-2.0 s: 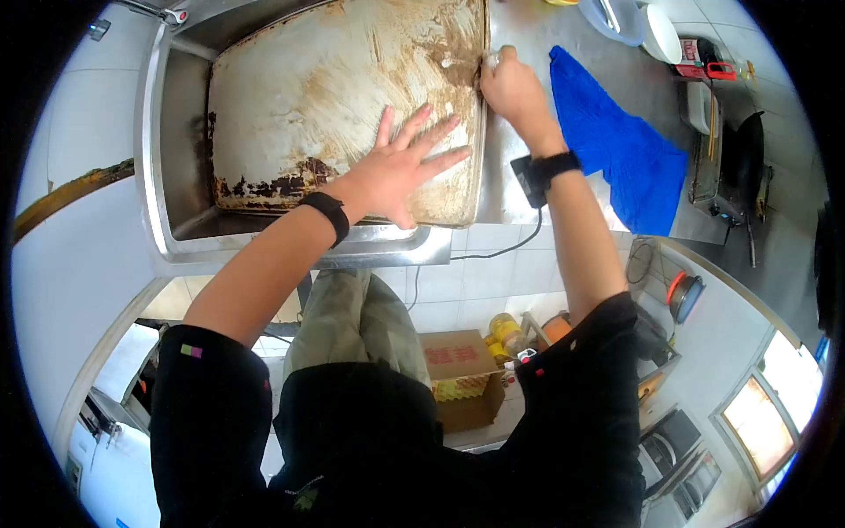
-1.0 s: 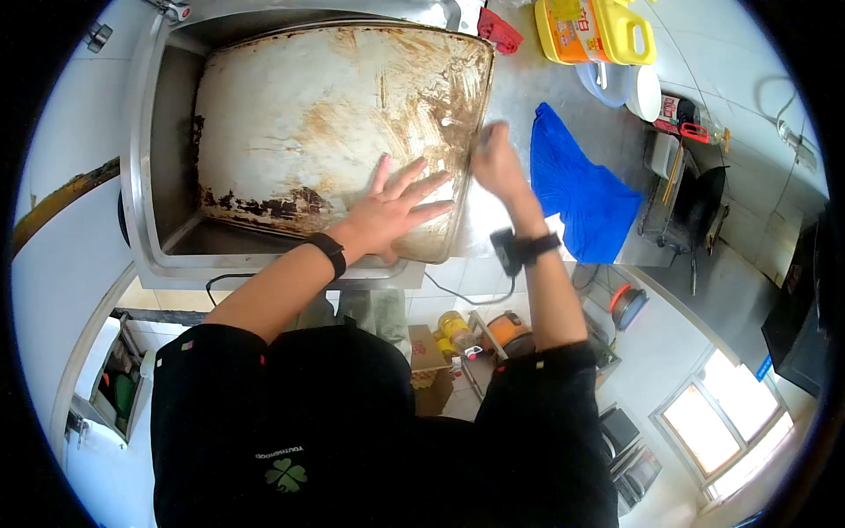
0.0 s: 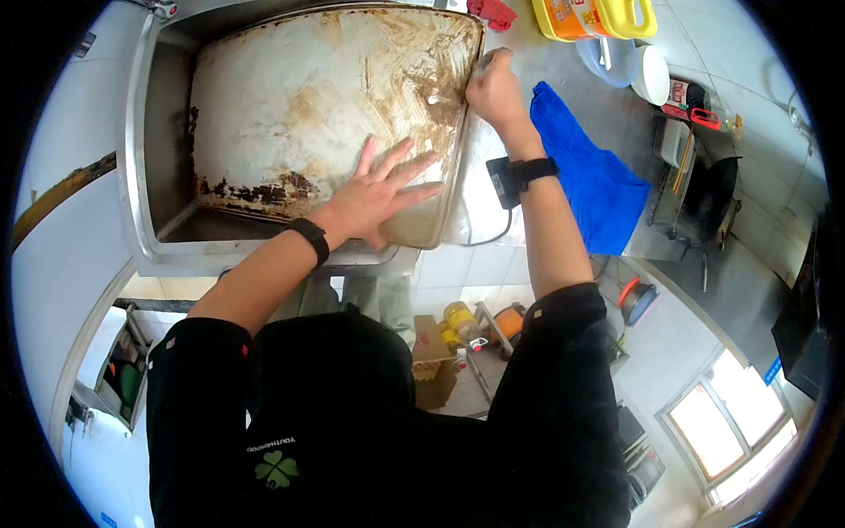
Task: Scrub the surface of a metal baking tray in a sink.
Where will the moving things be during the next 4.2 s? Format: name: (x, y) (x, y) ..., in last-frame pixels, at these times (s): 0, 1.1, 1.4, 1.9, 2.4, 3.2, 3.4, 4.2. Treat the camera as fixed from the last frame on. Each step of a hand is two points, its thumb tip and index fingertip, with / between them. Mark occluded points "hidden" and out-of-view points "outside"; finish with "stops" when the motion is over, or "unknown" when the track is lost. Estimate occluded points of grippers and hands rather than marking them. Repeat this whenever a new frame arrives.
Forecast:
steel wool scrubber: (483, 63) (464, 140) (466, 129) (455, 191) (455, 189) (494, 120) (474, 146) (467, 159)
right hand: (478, 74)/(495, 62) (465, 154)/(480, 130) (466, 144)/(482, 123) (454, 203)/(470, 180) (457, 200)/(472, 176) (491, 128)/(503, 121) (470, 152)/(487, 133) (466, 166)/(475, 157)

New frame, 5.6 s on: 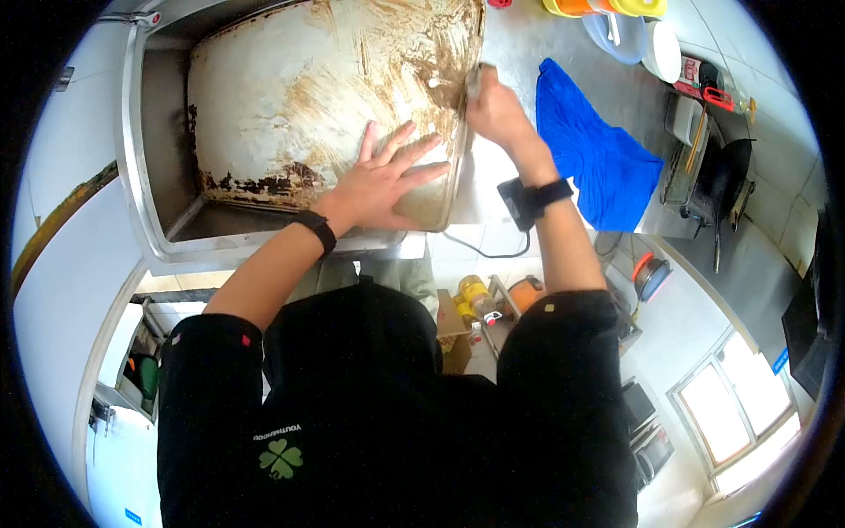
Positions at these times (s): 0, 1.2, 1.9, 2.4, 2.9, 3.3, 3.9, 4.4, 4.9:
steel wool scrubber: (474, 81) (480, 53) (481, 58) (477, 62) (481, 35) (476, 65) (486, 5) (483, 29) (481, 70)
left hand: (409, 224)/(451, 164) (463, 151)/(450, 60) stops
right hand: (477, 98)/(487, 81) (481, 66)/(494, 47) (482, 53)/(494, 33) (476, 79)/(493, 59) (476, 56)/(491, 47) (476, 84)/(486, 68) (480, 21)/(486, 18) (481, 28)/(492, 16) (476, 84)/(488, 64)

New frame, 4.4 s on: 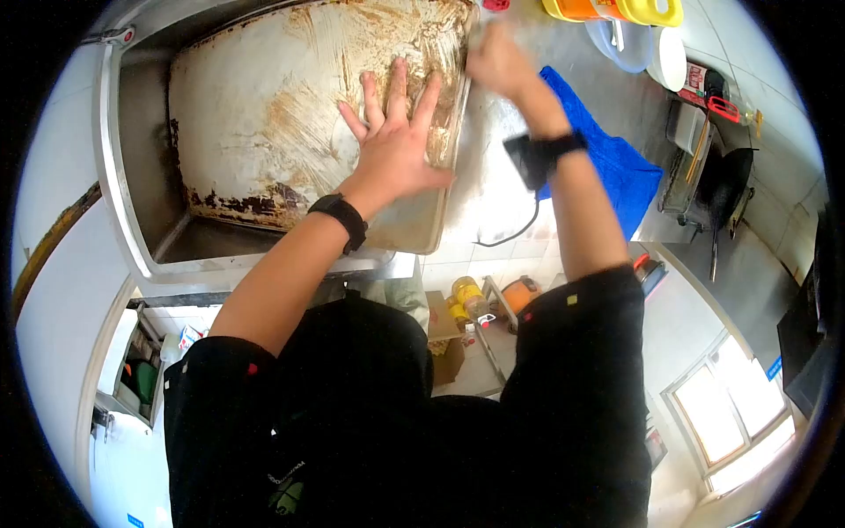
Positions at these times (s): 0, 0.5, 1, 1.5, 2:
steel wool scrubber: (477, 36) (473, 82) (468, 91) (466, 103) (465, 123)
right hand: (475, 35)/(487, 21) (468, 99)/(482, 76) (470, 102)/(482, 81) (465, 109)/(480, 90) (459, 119)/(475, 101)

